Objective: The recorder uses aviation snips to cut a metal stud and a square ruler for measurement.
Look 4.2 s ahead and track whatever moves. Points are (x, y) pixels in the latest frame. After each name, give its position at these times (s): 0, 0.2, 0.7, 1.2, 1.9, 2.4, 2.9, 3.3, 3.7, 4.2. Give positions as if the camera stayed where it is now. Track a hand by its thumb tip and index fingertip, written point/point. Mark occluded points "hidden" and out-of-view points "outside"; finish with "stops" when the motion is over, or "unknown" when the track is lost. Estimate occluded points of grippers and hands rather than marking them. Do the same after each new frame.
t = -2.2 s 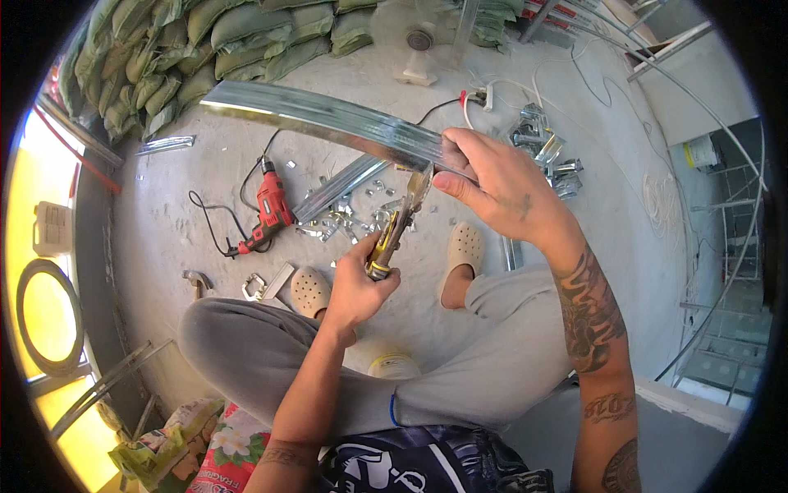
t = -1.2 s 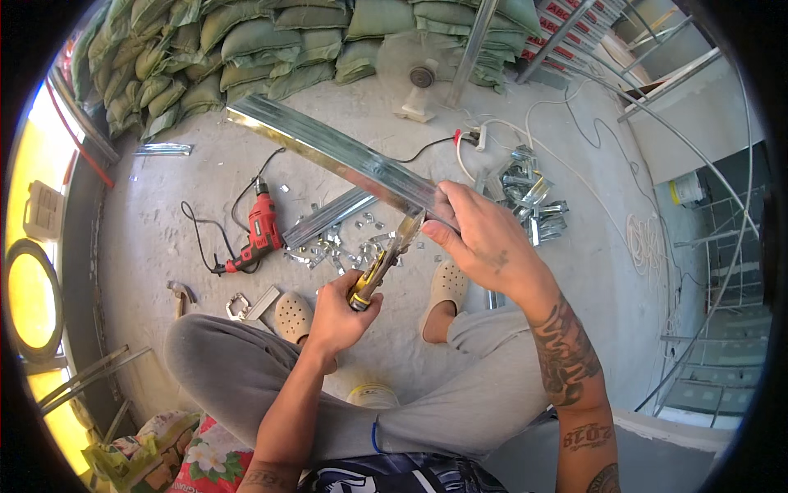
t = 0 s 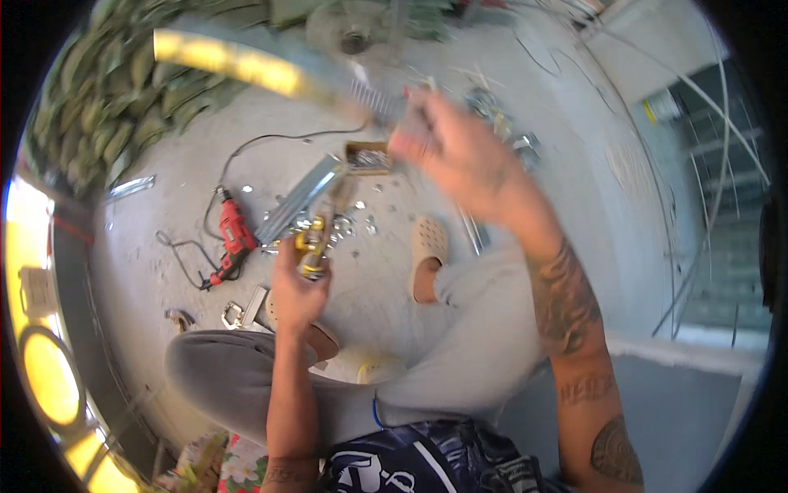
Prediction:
yellow-handled aviation snips: (323, 228) (303, 229) (301, 234) (274, 185) (278, 195) (276, 137) (265, 199) (264, 219) (301, 209) (331, 236)
short galvanized metal stud: (314, 81) (535, 80) (508, 238) (512, 238) (512, 238) (512, 238) hidden hidden hidden hidden
short galvanized metal stud: (295, 197) (295, 197) (295, 197) (295, 197) (295, 188) (327, 131) (342, 121) (414, 96) (412, 87) (396, 122)
left hand: (333, 259)/(310, 244) (322, 264)/(312, 254) (316, 264)/(314, 259) (286, 208)/(267, 207) (274, 217)/(262, 202) (297, 184)/(293, 178) (306, 232)/(282, 207) (299, 254)/(301, 227) (313, 260)/(307, 219) (348, 276)/(325, 238)
right hand: (409, 137)/(440, 124) (531, 155)/(545, 152) (496, 286)/(513, 275) (481, 308)/(491, 294) (481, 333)/(489, 318) (442, 230)/(449, 179) (348, 130)/(325, 136) (389, 132)/(404, 59) (424, 136)/(418, 91) (400, 144)/(406, 102)

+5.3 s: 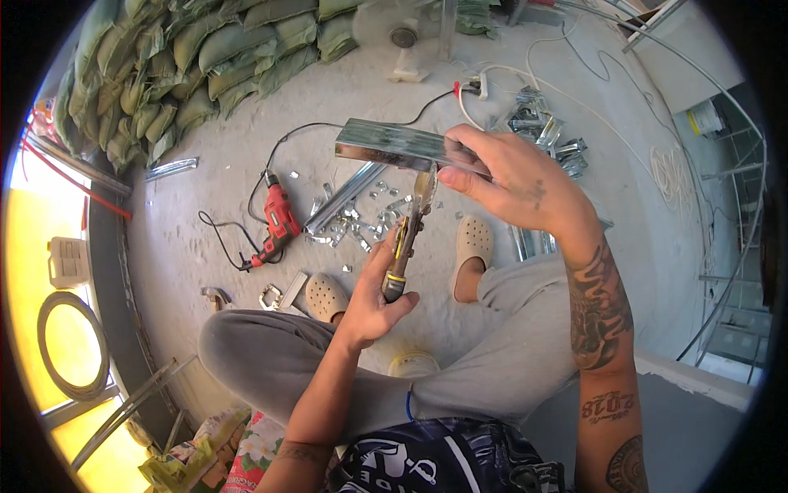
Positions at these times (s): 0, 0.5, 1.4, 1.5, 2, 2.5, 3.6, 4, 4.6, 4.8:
yellow-handled aviation snips: (408, 234) (410, 234) (397, 227) (397, 228) (399, 227) (401, 224) (400, 219) (396, 217) (328, 215) (308, 217)
short galvanized metal stud: (431, 150) (433, 152) (429, 152) (428, 153) (427, 152) (426, 150) (422, 150) (420, 149) (418, 161) (373, 138)
left hand: (412, 302)/(400, 230) (411, 302)/(402, 231) (394, 273)/(385, 253) (392, 274)/(385, 251) (399, 266)/(387, 256) (399, 259)/(385, 252) (401, 251)/(382, 249) (393, 245)/(375, 246) (380, 288)/(395, 244) (384, 275)/(370, 245)
right hand: (446, 178)/(471, 161) (443, 179)/(475, 167) (433, 177)/(464, 167) (432, 177)/(463, 168) (434, 178)/(453, 153) (428, 175)/(455, 164) (426, 173)/(454, 167) (425, 176)/(449, 157) (419, 206)/(389, 203) (394, 215)/(392, 180)

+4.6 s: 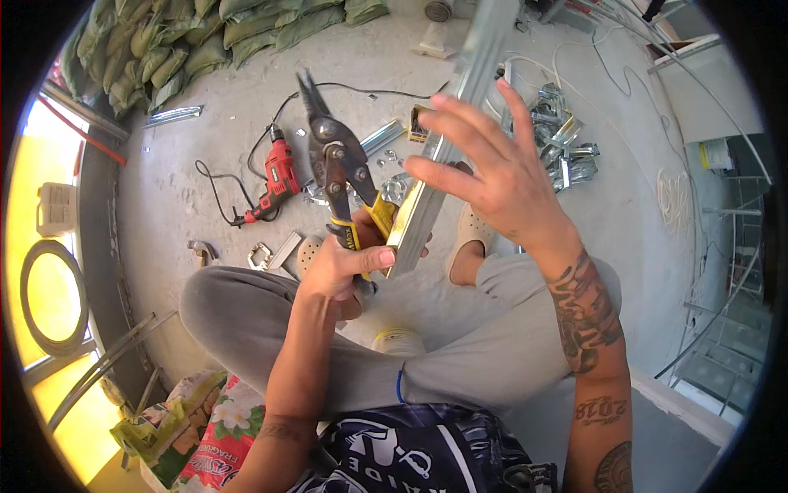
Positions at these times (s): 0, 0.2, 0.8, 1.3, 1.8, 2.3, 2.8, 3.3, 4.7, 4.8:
yellow-handled aviation snips: (341, 173) (319, 172) (398, 191) (425, 207) (426, 209) (417, 201) (411, 196) (411, 197) (353, 175) (351, 182)
short galvanized metal stud: (449, 129) (403, 99) (379, 68) (389, 102) (382, 105) (379, 88) (373, 85) (374, 85) (591, 170) (568, 219)
left hand: (391, 258)/(405, 214) (393, 244)/(381, 211) (399, 242)/(395, 198) (415, 264)/(421, 193) (421, 271)/(427, 200) (404, 250)/(403, 206) (401, 237)/(390, 223) (409, 230)/(390, 221) (371, 210)/(362, 207) (365, 211)/(359, 214)
right hand: (443, 176)/(414, 167) (414, 182)/(417, 145) (475, 144)/(493, 127) (477, 163)/(496, 147) (475, 165)/(495, 143) (465, 161)/(497, 152) (456, 156)/(482, 145) (455, 159)/(483, 147) (585, 233)/(594, 230) (556, 271)/(567, 267)

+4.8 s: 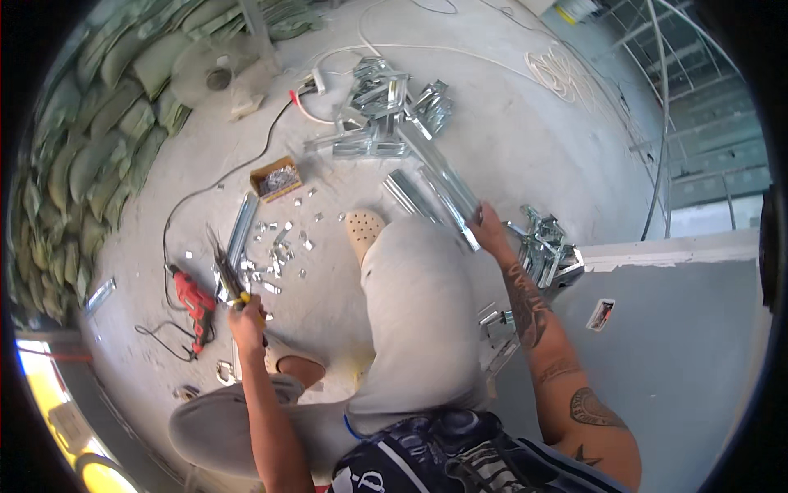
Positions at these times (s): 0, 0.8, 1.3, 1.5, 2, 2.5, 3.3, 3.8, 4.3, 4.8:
yellow-handled aviation snips: (229, 281) (225, 265) (206, 257) (176, 267) (198, 298) (256, 275) (257, 281) (265, 275) (255, 268) (251, 268)
short galvanized metal stud: (437, 169) (418, 198) stops
short galvanized metal stud: (240, 234) (234, 243) (232, 231) (209, 206) (219, 149) (231, 179) (243, 189) (243, 187) (240, 180) (240, 179)
left hand: (254, 296)/(253, 300) (234, 281)/(215, 276) (235, 268)/(235, 268) (213, 291)/(225, 262) (241, 315)/(226, 298) (285, 322)/(242, 273) (293, 333)/(245, 277) (289, 328)/(272, 294) (276, 311)/(261, 292) (267, 307)/(260, 302)
right hand: (464, 220)/(473, 209) (463, 320)/(466, 306) (413, 153)/(410, 128) (229, 197)/(245, 142) (178, 190)/(186, 151) (204, 220)/(222, 177) (225, 233)/(231, 189) (221, 234)/(235, 196) (209, 235)/(234, 199) (206, 232)/(233, 197)

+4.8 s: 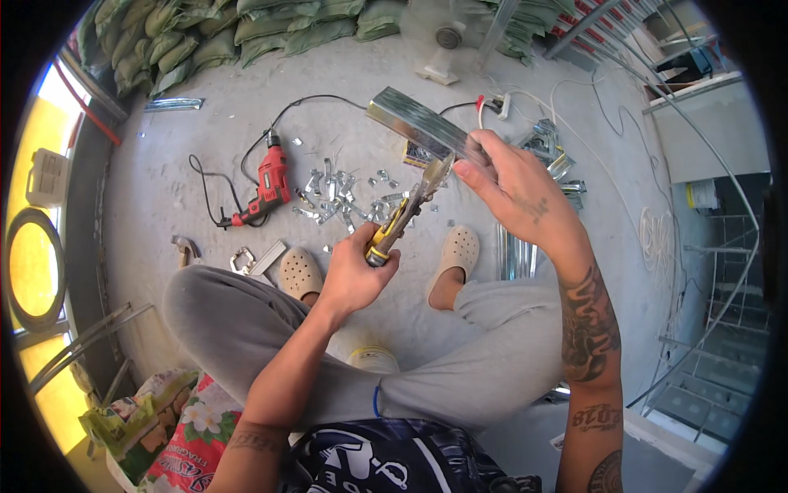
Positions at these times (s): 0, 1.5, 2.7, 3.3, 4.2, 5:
yellow-handled aviation snips: (406, 212) (342, 186) (397, 223) (406, 228) (409, 232) (398, 219)
short galvanized metal stud: (454, 141) (477, 175) (383, 89) (383, 126) (375, 129) (365, 107)
left hand: (395, 254)/(385, 244) (369, 228)/(375, 226) (392, 265)/(390, 212) (402, 280)/(403, 218) (406, 289)/(410, 224) (396, 258)/(382, 243)
right hand: (457, 166)/(483, 161) (471, 193)/(460, 170) (474, 170)/(480, 123) (469, 191)/(479, 154) (461, 194)/(476, 163) (443, 183)/(467, 159)

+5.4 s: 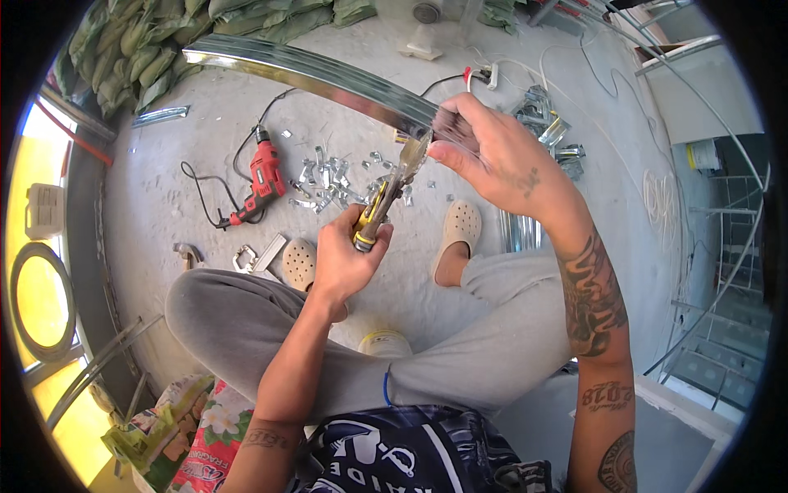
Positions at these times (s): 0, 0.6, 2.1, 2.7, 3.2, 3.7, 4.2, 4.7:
yellow-handled aviation snips: (388, 197) (379, 198) (345, 201) (327, 209) (340, 199) (342, 201) (200, 171) (221, 319)
short galvanized metal stud: (339, 83) (335, 83) (534, 193) (510, 216) stops
left hand: (387, 229)/(371, 228) (376, 227)/(361, 227) (359, 230)/(359, 222) (337, 228)/(345, 226) (349, 219)/(363, 219) (354, 222)/(365, 221) (215, 231)/(212, 210) (236, 328)/(239, 328)
right hand: (428, 152)/(453, 128) (422, 165)/(448, 141) (534, 253)/(547, 251) (597, 276)/(583, 250) unknown

